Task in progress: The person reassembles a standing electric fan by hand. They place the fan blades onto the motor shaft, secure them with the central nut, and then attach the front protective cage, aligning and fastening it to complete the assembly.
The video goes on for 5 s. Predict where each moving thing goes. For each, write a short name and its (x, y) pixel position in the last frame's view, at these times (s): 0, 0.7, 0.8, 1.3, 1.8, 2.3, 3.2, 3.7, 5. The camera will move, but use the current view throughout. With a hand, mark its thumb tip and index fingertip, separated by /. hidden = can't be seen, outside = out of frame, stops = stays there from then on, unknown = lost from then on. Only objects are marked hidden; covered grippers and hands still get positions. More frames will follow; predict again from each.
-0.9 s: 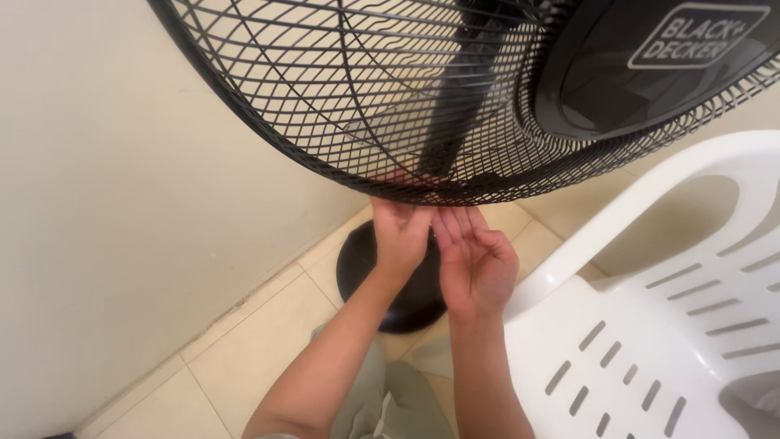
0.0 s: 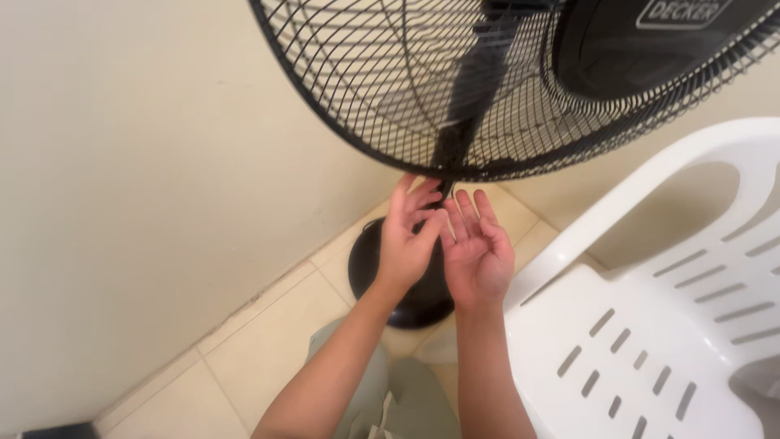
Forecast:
black standing fan: (512, 55) (512, 55) (512, 55) (512, 55) (551, 120) (560, 112) (545, 82) (582, 36) outside
left hand: (441, 215)/(416, 172) (451, 202)/(447, 185) (470, 183)/(473, 180) unknown
right hand: (487, 223)/(477, 193) (453, 189)/(467, 187) (463, 169)/(469, 167) unknown

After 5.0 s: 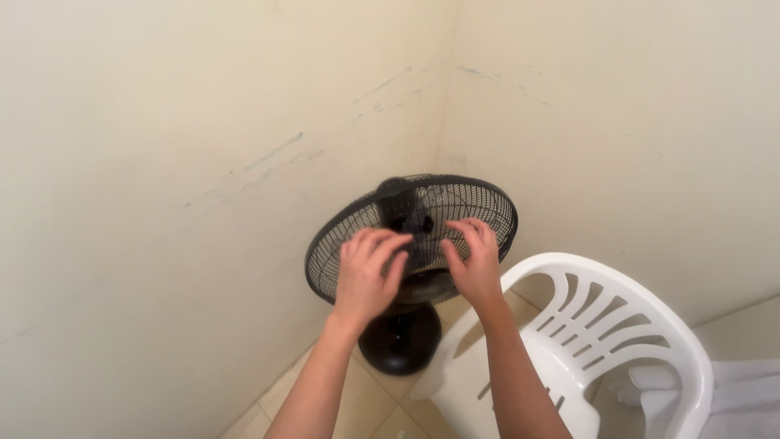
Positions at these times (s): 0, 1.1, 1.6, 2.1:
left hand: (404, 258)/(407, 240) (327, 404)/(325, 391) (314, 424)/(314, 419) (319, 418)/(319, 414)
right hand: (446, 245)/(451, 228) (495, 356)/(501, 331) unknown

